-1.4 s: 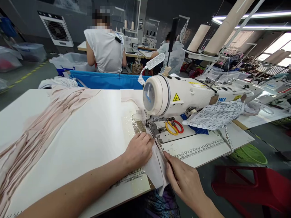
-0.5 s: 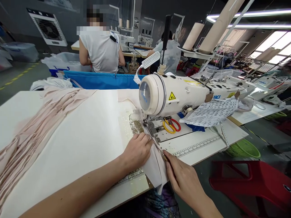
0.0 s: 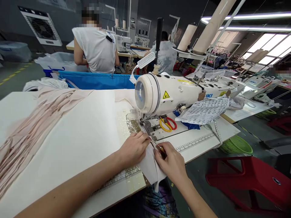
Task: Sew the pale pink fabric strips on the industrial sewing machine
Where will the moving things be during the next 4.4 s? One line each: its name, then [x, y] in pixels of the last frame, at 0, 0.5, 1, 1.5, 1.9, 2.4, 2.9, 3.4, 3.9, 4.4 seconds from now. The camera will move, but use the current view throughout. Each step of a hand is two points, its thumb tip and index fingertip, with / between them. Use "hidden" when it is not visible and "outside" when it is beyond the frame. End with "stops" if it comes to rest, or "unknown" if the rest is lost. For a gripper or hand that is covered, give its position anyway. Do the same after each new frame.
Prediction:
wooden-handled awl: [160, 150] [160, 152] [161, 157] [161, 157] [160, 159] [161, 155] [158, 156] [161, 155] [164, 158] [160, 158]
right hand: [157, 149]/[157, 148] [161, 153]/[156, 147] [165, 151]/[158, 146] [165, 151]/[157, 146] [164, 154]/[155, 152] [159, 153]/[156, 146] [160, 154]/[155, 146] [164, 152]/[156, 147] [160, 157]/[157, 163] [161, 157]/[155, 153]

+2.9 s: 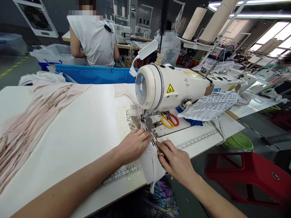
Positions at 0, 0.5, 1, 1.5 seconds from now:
wooden-handled awl: [160, 154] [162, 153] [166, 156] [161, 156]
right hand: [161, 151]/[156, 144] [166, 149]/[157, 144] [161, 155]/[158, 161] [162, 155]/[157, 150]

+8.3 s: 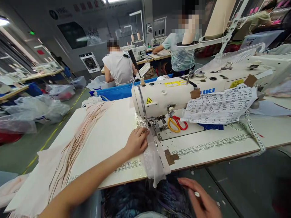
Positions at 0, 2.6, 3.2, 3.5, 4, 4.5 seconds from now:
pale pink fabric piece: [153, 159] [155, 157] [153, 150] [150, 146] [151, 144] [141, 126]
wooden-handled awl: [197, 196] [175, 175] [166, 160] [165, 157] [164, 158] [176, 159]
left hand: [146, 138]/[150, 133] [149, 142]/[152, 133] [146, 138]/[150, 131] [143, 135]/[149, 130] [150, 144]/[153, 136] [150, 144]/[153, 135]
right hand: [181, 192]/[173, 184] [168, 170]/[164, 164] [164, 158]/[159, 155] [158, 153]/[157, 151] [157, 153]/[156, 153] [167, 154]/[167, 153]

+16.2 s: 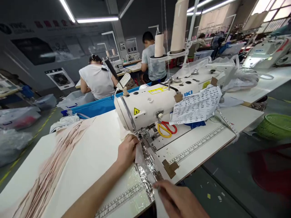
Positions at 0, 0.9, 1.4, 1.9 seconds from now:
pale pink fabric piece: [150, 179] [156, 177] stops
right hand: [160, 191]/[150, 188] [153, 154]/[149, 149] stops

